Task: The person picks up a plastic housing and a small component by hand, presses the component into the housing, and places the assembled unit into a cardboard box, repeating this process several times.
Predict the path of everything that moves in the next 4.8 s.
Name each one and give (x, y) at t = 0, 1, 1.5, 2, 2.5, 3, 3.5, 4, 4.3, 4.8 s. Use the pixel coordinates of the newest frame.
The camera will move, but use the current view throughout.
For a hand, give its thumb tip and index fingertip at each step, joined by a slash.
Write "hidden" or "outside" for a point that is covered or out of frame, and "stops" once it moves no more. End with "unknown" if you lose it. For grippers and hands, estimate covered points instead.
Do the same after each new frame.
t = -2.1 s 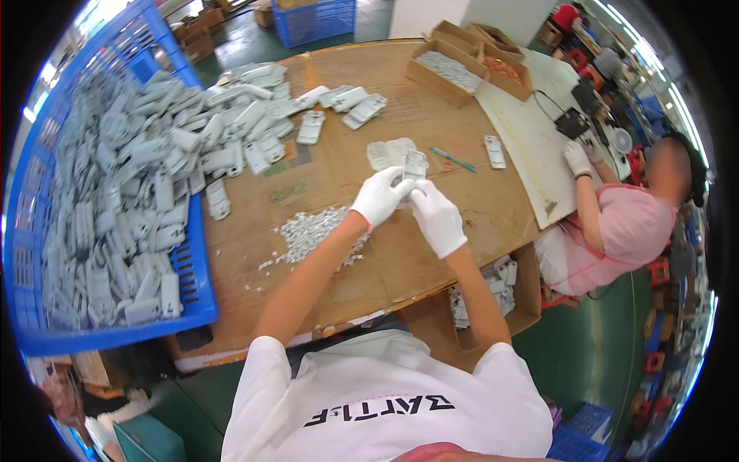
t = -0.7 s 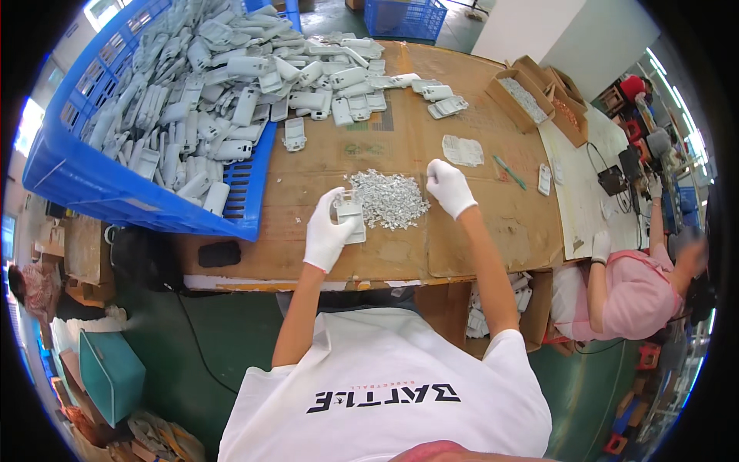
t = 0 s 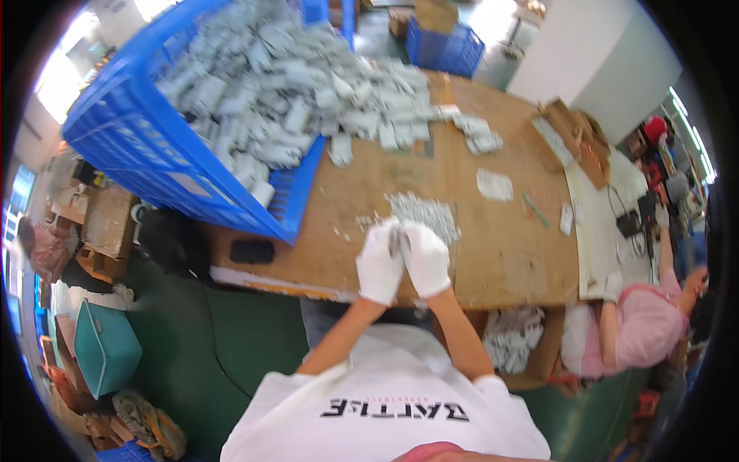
white plastic housing: (398, 240) (405, 247) (402, 255) (403, 247) (409, 243) (402, 243) (406, 249) (414, 247) (456, 228) (582, 219)
left hand: (396, 242)/(396, 225) (397, 246)/(395, 233) (391, 248)/(390, 243) (396, 245)/(396, 242) (401, 246)/(400, 232) (398, 252)/(396, 236) (401, 259)/(400, 242) (398, 249)/(395, 226) (435, 238)/(432, 225) (348, 170)/(349, 153)
right hand: (403, 238)/(402, 230) (407, 243)/(405, 232) (402, 250)/(399, 238) (402, 247)/(402, 245) (411, 246)/(409, 242) (403, 246)/(399, 242) (406, 252)/(401, 248) (415, 270)/(433, 246) (441, 259)/(446, 247) (576, 221)/(579, 220)

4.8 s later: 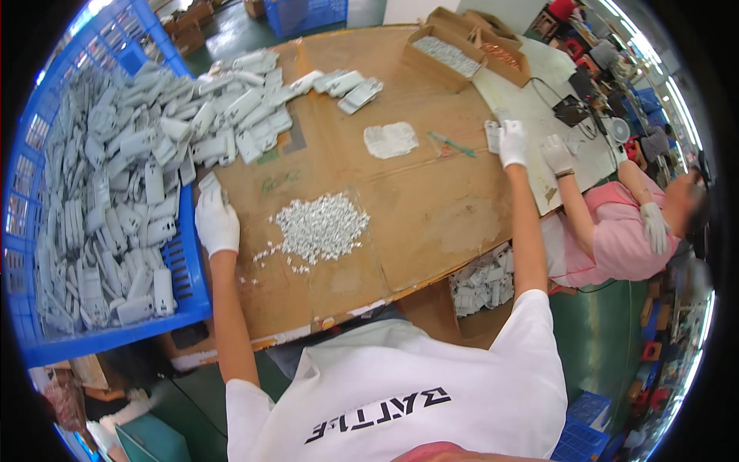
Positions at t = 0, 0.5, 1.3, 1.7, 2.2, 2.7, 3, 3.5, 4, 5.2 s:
white plastic housing: (210, 188) (225, 206) (248, 216) (232, 242) (286, 264) (285, 255) (292, 248) (289, 231) (267, 200) (267, 207)
left hand: (227, 204)/(218, 187) (227, 227)/(230, 202) (236, 222)/(228, 212) (206, 243)/(213, 230) (267, 235)/(270, 231) (266, 228)/(266, 223) (276, 231)/(275, 224) (282, 237)/(273, 208) (263, 207)/(260, 185) (258, 203)/(261, 188)
right hand: (499, 129)/(503, 126) (352, 191)/(345, 185) (355, 186)/(355, 185) (355, 167)/(351, 163) (295, 229)/(292, 227) (283, 237)/(280, 232) (289, 229)/(295, 212) (288, 218)/(285, 198) (272, 195)/(267, 181) (280, 193)/(281, 190)

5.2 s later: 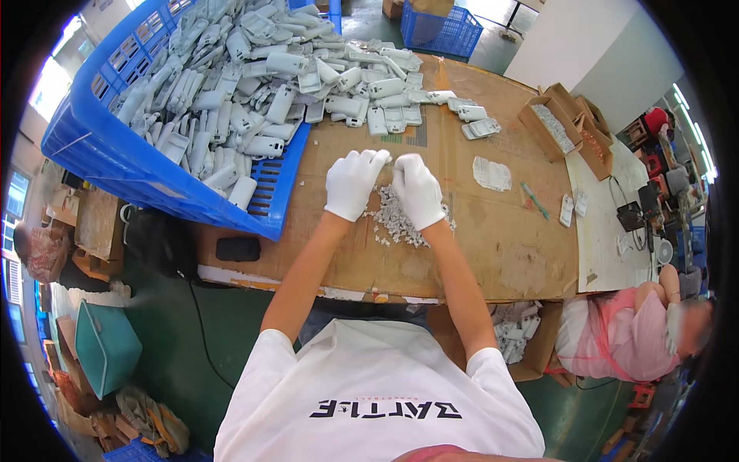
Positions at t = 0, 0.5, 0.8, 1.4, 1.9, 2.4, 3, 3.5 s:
white plastic housing: (385, 173) (384, 172) (399, 188) (405, 224) (416, 232) (406, 233) stops
left hand: (375, 167)/(385, 156) (378, 172)/(376, 149) (388, 189)/(388, 169) (399, 226)/(392, 220) (404, 237)/(402, 233) (397, 240)/(398, 221) (403, 242)/(397, 228) (405, 239)/(404, 223)
right hand: (396, 169)/(399, 167) (393, 170)/(396, 164) (398, 180)/(397, 175) (404, 223)/(401, 212) (411, 237)/(412, 232) (403, 233)/(400, 225) (400, 233)/(400, 233) (409, 234)/(408, 233)

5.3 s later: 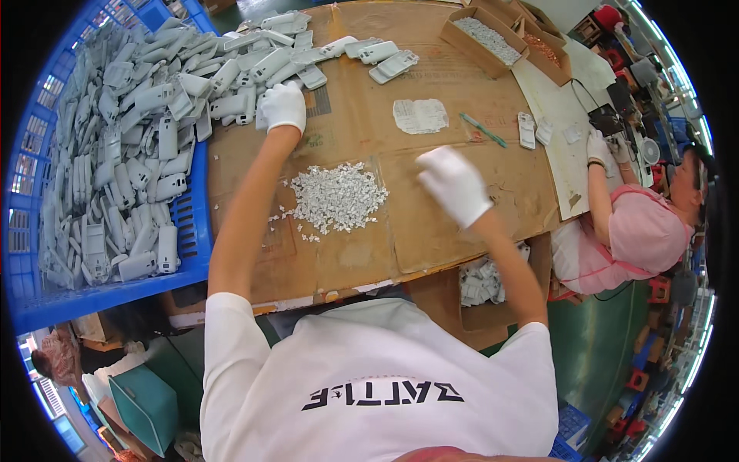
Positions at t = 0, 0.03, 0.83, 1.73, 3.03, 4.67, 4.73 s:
white plastic housing: (281, 99) (280, 99) (288, 210) (290, 231) (315, 230) (344, 232) (347, 230)
left hand: (290, 94)/(288, 96) (290, 95)/(287, 97) (294, 209)/(294, 209) (294, 220)/(305, 209) (315, 234)/(310, 227) (338, 247)/(329, 231) (340, 246)/(332, 230)
right hand: (424, 174)/(426, 166) (413, 178)/(416, 171) (407, 162)/(409, 159) (321, 246)/(315, 243) (328, 229)/(309, 216) (338, 230)/(339, 225) (341, 230)/(341, 225)

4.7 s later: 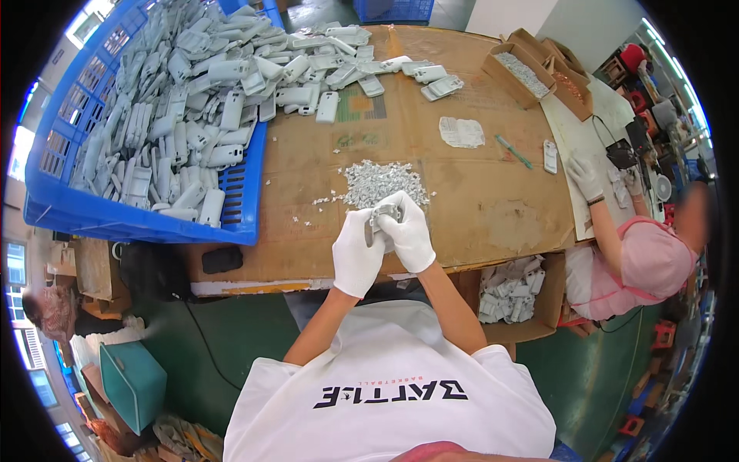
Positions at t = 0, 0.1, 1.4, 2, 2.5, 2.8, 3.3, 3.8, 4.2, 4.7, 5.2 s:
white plastic housing: (386, 221) (388, 220) (557, 154) (557, 154) hidden hidden hidden hidden hidden hidden hidden
white plastic housing: (327, 107) (327, 107) (313, 106) (303, 141) (314, 151) (324, 159) (369, 188) (362, 196) (362, 205) (358, 206) (353, 205)
left hand: (380, 232)/(375, 215) (382, 231)/(377, 215) (325, 100)/(317, 101) (333, 139)/(324, 137) (331, 152)/(330, 150) (328, 163)/(329, 163) (369, 191)/(360, 178) (360, 195)/(355, 186) (361, 200)/(355, 192) (364, 206)/(353, 192) (360, 208)/(351, 194)
right hand: (382, 217)/(383, 212) (384, 217)/(385, 212) (443, 173)/(439, 170) (431, 176)/(430, 176) (440, 165)/(440, 164) (419, 150)/(420, 146) (371, 176)/(376, 167) (372, 191)/(364, 177) (370, 196)/(365, 188) (363, 200)/(356, 189) (361, 199)/(356, 190)

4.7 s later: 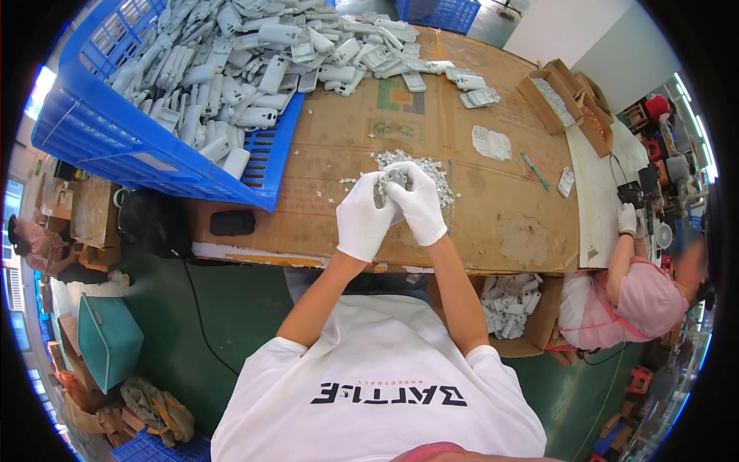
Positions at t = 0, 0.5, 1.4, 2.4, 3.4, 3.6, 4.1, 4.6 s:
white plastic housing: (391, 189) (388, 188) (398, 183) (470, 179) (571, 173) stops
white plastic housing: hidden hidden hidden hidden (389, 121) (377, 115) (357, 114) (405, 158)
left hand: (391, 193)/(384, 176) (388, 194)/(382, 178) (393, 191)/(384, 173) (435, 135)/(431, 124) (384, 140)/(390, 105) (377, 139)/(374, 95) (354, 117)/(327, 96) (415, 162)/(407, 144)
right hand: (391, 187)/(386, 175) (389, 185)/(386, 176) (397, 184)/(392, 172) (447, 209)/(456, 200) (451, 200)/(454, 196) (454, 200)/(456, 200) (467, 190)/(465, 186) (416, 158)/(417, 150)

